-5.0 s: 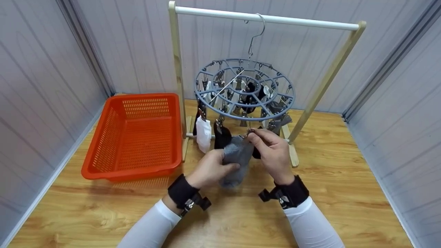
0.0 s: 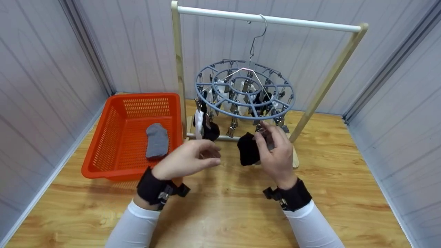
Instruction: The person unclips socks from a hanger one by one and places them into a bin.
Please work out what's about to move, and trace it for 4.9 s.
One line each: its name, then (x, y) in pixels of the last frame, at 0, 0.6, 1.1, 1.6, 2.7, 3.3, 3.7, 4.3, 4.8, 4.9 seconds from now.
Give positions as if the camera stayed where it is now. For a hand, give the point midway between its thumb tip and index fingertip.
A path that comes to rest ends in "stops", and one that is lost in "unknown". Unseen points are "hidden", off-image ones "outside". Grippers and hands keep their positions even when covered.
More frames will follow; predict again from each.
black ankle sock: (248, 149) (241, 151) (237, 157) (242, 163) (239, 157) (235, 161) (223, 168) (207, 161) (185, 151) (180, 147)
left hand: (219, 155) (235, 147) (236, 150) (243, 163) (236, 160) (232, 164) (223, 164) (210, 158) (186, 148) (181, 144)
right hand: (257, 127) (245, 132) (244, 134) (247, 131) (259, 130) (261, 130) (259, 130) (262, 127) (279, 121) (279, 120)

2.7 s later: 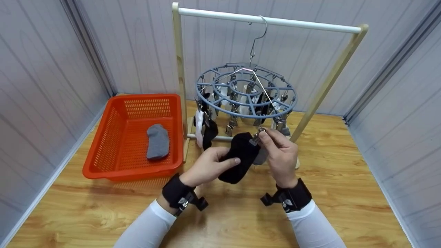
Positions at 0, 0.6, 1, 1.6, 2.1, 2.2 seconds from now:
black ankle sock: (239, 158) (236, 161) (223, 169) (208, 162) (185, 151) (181, 148)
left hand: (236, 161) (233, 164) (223, 164) (211, 158) (187, 149) (182, 144)
right hand: (259, 131) (261, 131) (260, 131) (262, 128) (280, 122) (280, 121)

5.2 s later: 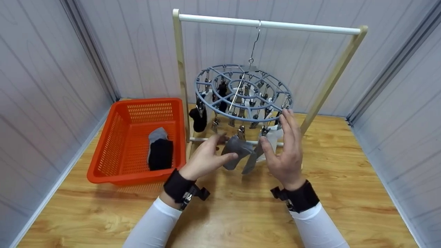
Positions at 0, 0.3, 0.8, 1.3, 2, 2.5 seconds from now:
gray ankle sock: (236, 151) (236, 153) (235, 162) (238, 162) (242, 167) (245, 167)
left hand: (229, 143) (233, 146) (236, 156) (240, 162) (246, 168) (248, 169)
right hand: (269, 126) (269, 126) (270, 126) (264, 133) (250, 135) (252, 132)

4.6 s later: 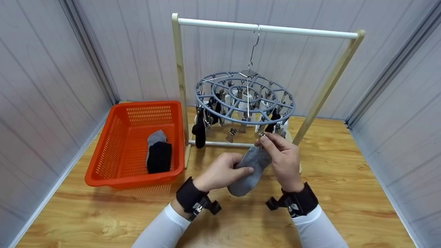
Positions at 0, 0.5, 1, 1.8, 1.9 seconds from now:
gray ankle sock: (249, 171) (249, 172) (238, 175) (225, 168) (223, 167)
left hand: (249, 169) (248, 172) (239, 169) (226, 163) (225, 162)
right hand: (259, 135) (261, 134) (263, 134) (280, 128) (282, 127)

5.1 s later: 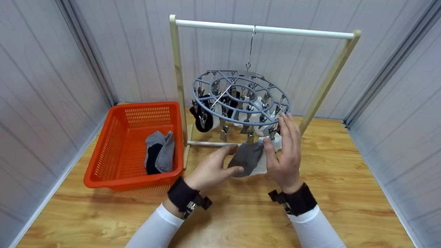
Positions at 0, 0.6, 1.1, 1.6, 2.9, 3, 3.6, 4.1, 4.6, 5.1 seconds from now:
gray ankle sock: (245, 159) (237, 165) (241, 168) (243, 170) (245, 172) (246, 172) (245, 172) (237, 177) (229, 174) (218, 166)
left hand: (238, 155) (240, 163) (242, 167) (246, 170) (247, 172) (247, 173) (247, 173) (241, 176) (232, 172) (222, 163)
right hand: (272, 127) (267, 129) (269, 132) (255, 136) (252, 138) (254, 138) (255, 140) (256, 139) (254, 137) (271, 132)

